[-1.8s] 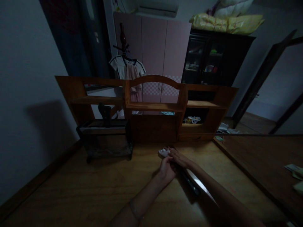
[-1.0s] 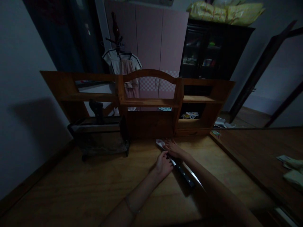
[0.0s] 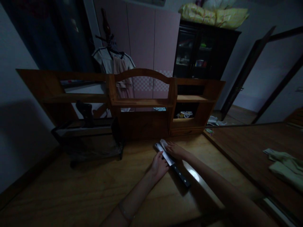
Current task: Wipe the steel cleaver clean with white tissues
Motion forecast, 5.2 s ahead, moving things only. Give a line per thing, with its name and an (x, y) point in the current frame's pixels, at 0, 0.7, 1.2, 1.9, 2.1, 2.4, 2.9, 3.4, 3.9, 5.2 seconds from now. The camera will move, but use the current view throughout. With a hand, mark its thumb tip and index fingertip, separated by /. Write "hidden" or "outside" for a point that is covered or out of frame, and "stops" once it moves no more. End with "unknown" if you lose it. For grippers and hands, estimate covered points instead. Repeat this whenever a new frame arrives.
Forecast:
white tissue: (164, 144) (174, 159) (174, 175) (196, 161) (203, 156) (169, 166) (184, 186) (195, 171) (171, 169) (173, 173)
right hand: (166, 150)/(164, 149) (178, 164)/(170, 158) (183, 184)/(173, 174) unknown

